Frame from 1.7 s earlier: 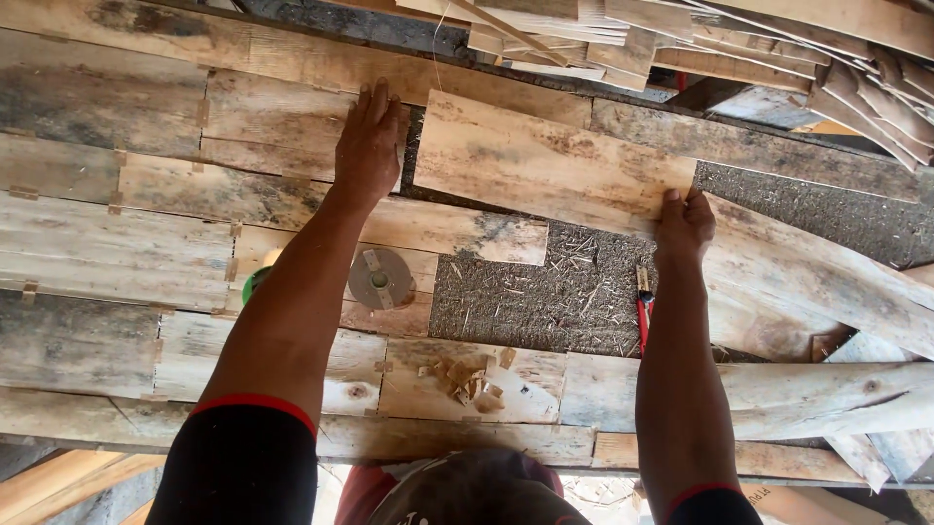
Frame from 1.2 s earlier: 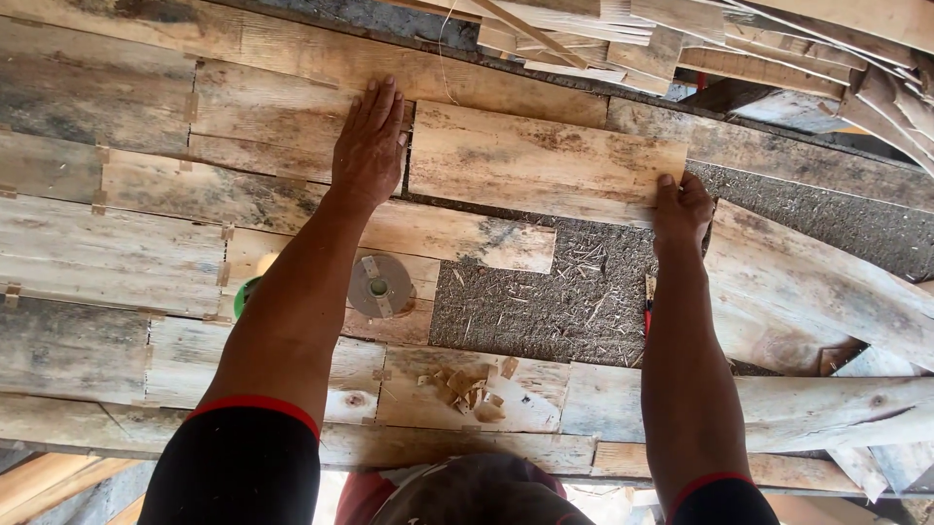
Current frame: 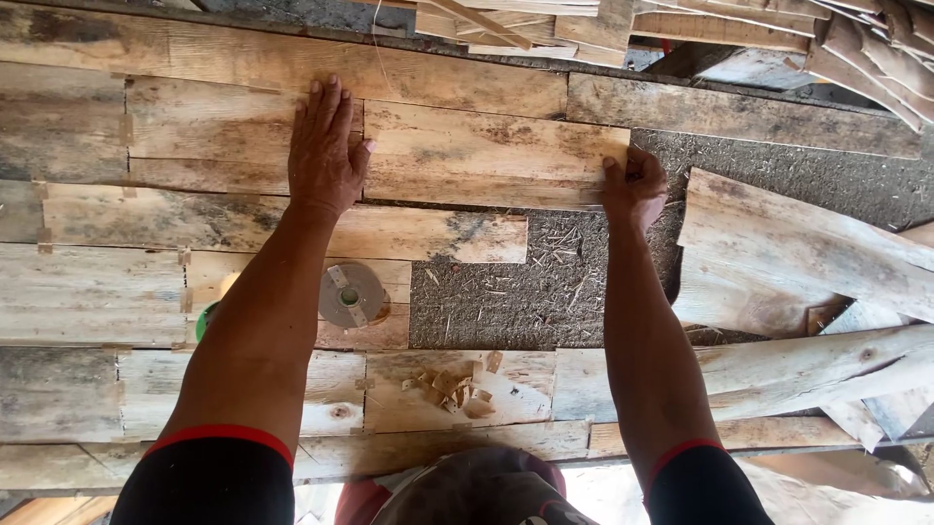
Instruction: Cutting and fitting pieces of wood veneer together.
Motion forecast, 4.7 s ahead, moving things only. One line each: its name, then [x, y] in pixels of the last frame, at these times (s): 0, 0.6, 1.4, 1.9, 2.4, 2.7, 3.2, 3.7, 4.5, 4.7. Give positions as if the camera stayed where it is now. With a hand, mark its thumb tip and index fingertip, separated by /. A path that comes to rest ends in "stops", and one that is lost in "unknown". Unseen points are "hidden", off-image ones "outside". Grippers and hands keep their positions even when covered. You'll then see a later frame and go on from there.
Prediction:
right hand: [608, 161]/[627, 154] [593, 162]/[628, 151] [598, 160]/[632, 149] [597, 162]/[627, 149] [610, 167]/[635, 149] [624, 181]/[642, 161] [505, 223]/[542, 174] stops

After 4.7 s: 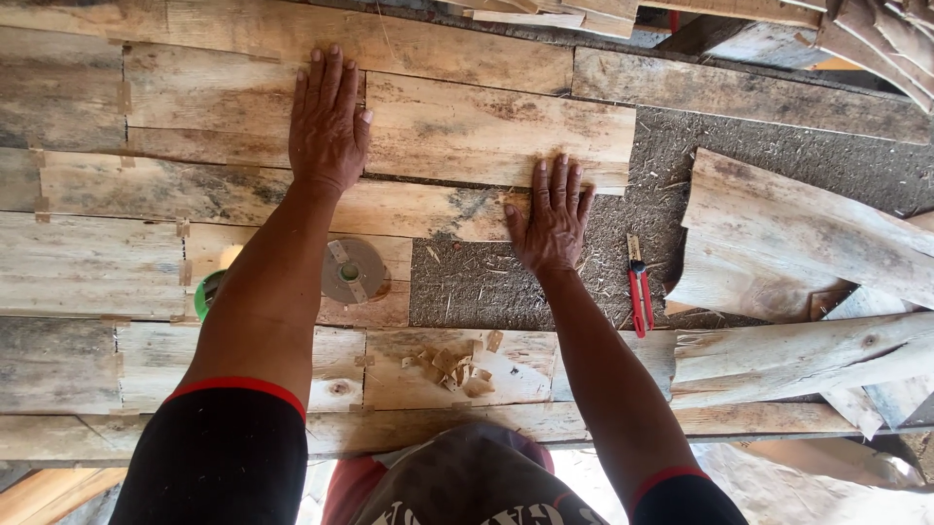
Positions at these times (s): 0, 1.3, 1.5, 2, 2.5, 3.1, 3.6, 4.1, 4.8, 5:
long narrow veneer strip: [518, 4] [518, 4] [518, 4] [518, 4] outside [478, 11] [681, 217] [671, 220] [543, 196] [533, 177]
left hand: [368, 106]/[349, 55] [406, 227]/[407, 192] [405, 223]/[408, 193] [401, 224]/[404, 194] [404, 219]/[403, 189] [398, 220]/[405, 186] stops
right hand: [507, 203]/[544, 155] [505, 201]/[544, 154] [509, 204]/[549, 156] [558, 107]/[561, 97] outside [608, 40]/[604, 47] [914, 179]/[904, 128] [657, 230]/[671, 198] [473, 181]/[471, 176] [469, 176]/[468, 171]

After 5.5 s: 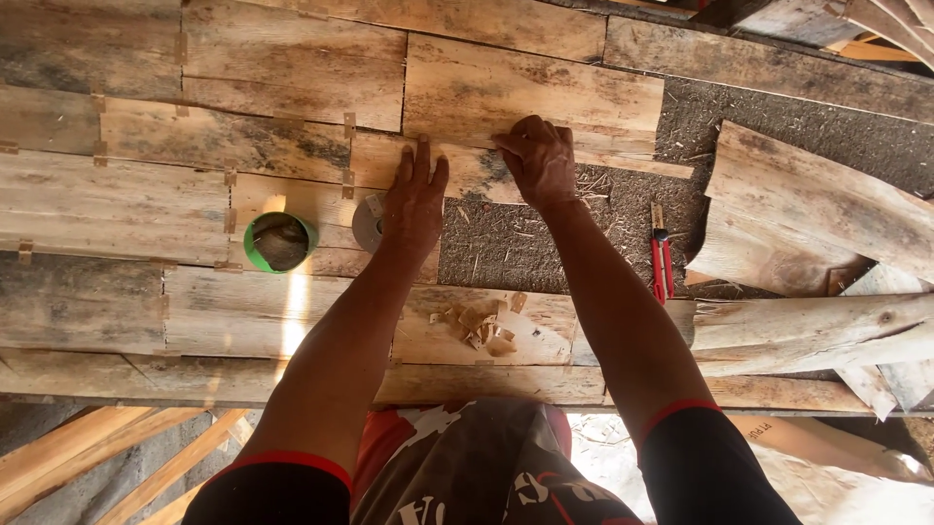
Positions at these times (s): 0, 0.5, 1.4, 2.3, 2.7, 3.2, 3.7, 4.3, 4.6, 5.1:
long narrow veneer strip: [552, 152] [534, 152] [544, 150] [565, 239] [565, 239] [564, 242] [564, 234] [580, 230] [583, 235] [583, 240]
red utility knife: [661, 255] [661, 255] [661, 255] [661, 255] [655, 249] [655, 247] [673, 251] [667, 223] [647, 200] [603, 154]
left hand: [428, 195]/[441, 156] [424, 193]/[436, 161] [423, 191]/[438, 155] [427, 186]/[435, 159] [493, 212]/[496, 227] [590, 264]/[568, 263] [570, 253]/[563, 256] [581, 246]/[570, 251] [588, 283]/[591, 228] [586, 282]/[593, 226]
right hand: [497, 148]/[496, 143] [513, 150]/[516, 136] [638, 169]/[640, 177] [605, 306]/[616, 305] [635, 269]/[661, 258] [642, 265]/[661, 259] [657, 268]/[669, 260] [651, 238]/[660, 229] [635, 215]/[654, 198] [599, 203]/[616, 138]

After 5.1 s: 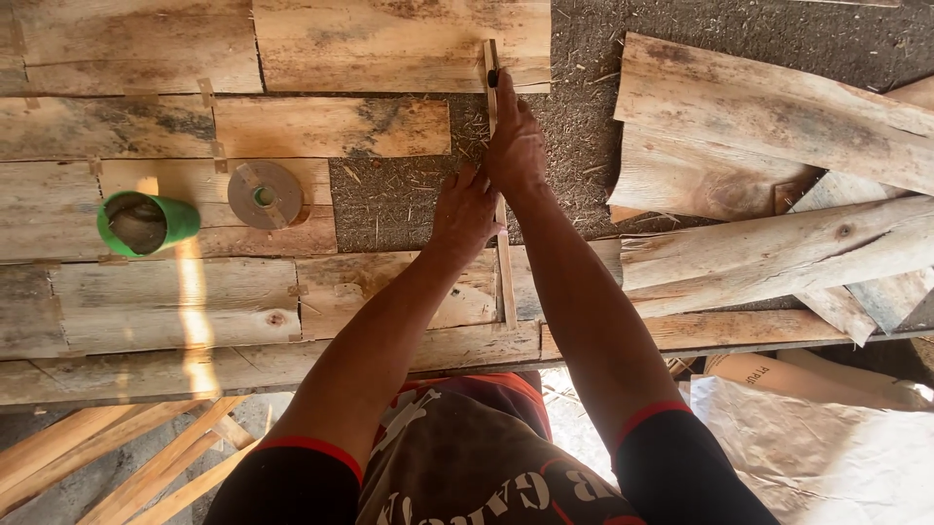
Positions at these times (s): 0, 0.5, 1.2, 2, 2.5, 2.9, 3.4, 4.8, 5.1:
red utility knife: [495, 88] [491, 85] [491, 85] [490, 108] [493, 123] [493, 133] [495, 149] [499, 187] [499, 191]
right hand: [509, 146]/[509, 68] [512, 145]/[508, 66] [503, 146]/[504, 65] [506, 157]/[504, 84] [500, 166]/[505, 101] [507, 178]/[504, 113] [500, 179]/[507, 132] [518, 228]/[507, 167] [518, 232]/[511, 170]

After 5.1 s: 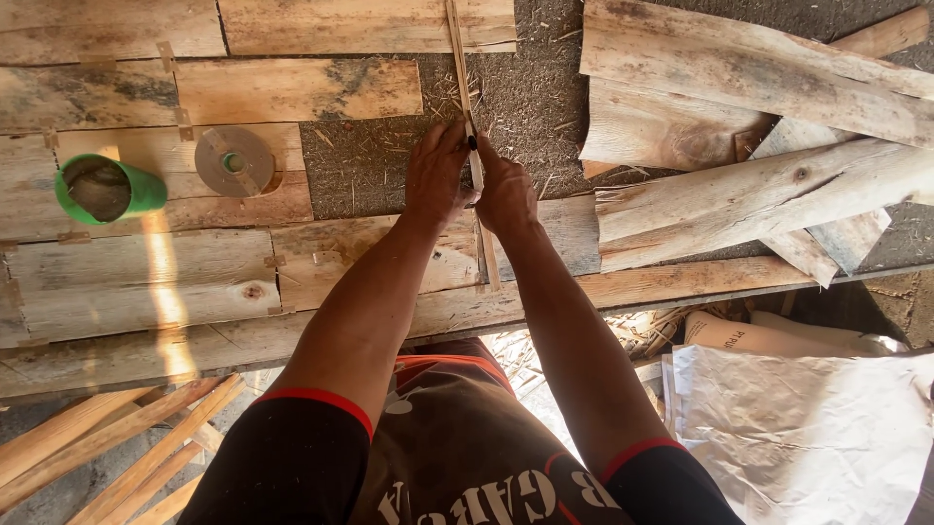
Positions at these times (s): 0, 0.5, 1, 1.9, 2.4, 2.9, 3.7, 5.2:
red utility knife: [474, 152] [476, 160] [480, 174] [487, 206] [482, 207] [484, 217] [486, 243] [498, 291]
left hand: [476, 200]/[472, 137] [477, 202]/[470, 139] [479, 202]/[468, 137] [479, 200]/[467, 138] [459, 149]/[466, 127] [469, 159]/[461, 119] [477, 169]/[454, 116] [474, 169]/[455, 116]
right hand: [496, 195]/[484, 132] [503, 202]/[486, 145] [507, 213]/[486, 157] [509, 239]/[496, 188] [496, 239]/[493, 188] [498, 247]/[495, 203] [506, 286]/[496, 230] [495, 327]/[509, 284]

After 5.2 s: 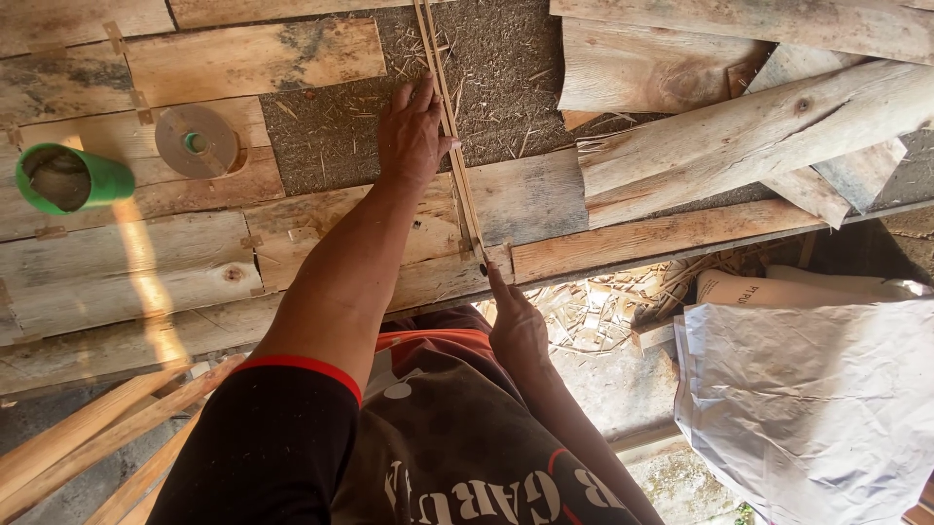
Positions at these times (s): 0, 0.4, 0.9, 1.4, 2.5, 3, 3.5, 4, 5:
long narrow veneer strip: [448, 124] [446, 114] [439, 103] [436, 104] [390, 89] [359, 75] [369, 15] outside outside
red utility knife: [485, 271] [488, 279] [504, 245] [504, 207] [534, 167] [537, 174] hidden hidden hidden
thin veneer offcut sliver: hidden hidden [458, 142] [475, 104] [719, 95] stops
left hand: [455, 150]/[431, 97] [456, 148]/[431, 96] [444, 133]/[436, 94] [453, 130]/[428, 108] [385, 84]/[378, 85] [386, 80]/[383, 83] [313, 60]/[298, 54] [260, 62]/[209, 25] [262, 66]/[220, 28]
right hand: [485, 308]/[496, 265] [512, 325]/[500, 275] [497, 261]/[510, 261] [497, 222]/[506, 224] [539, 204]/[556, 159] [444, 118]/[437, 92] [407, 12]/[404, 15] outside/[404, 2] [409, 1]/[403, 1]

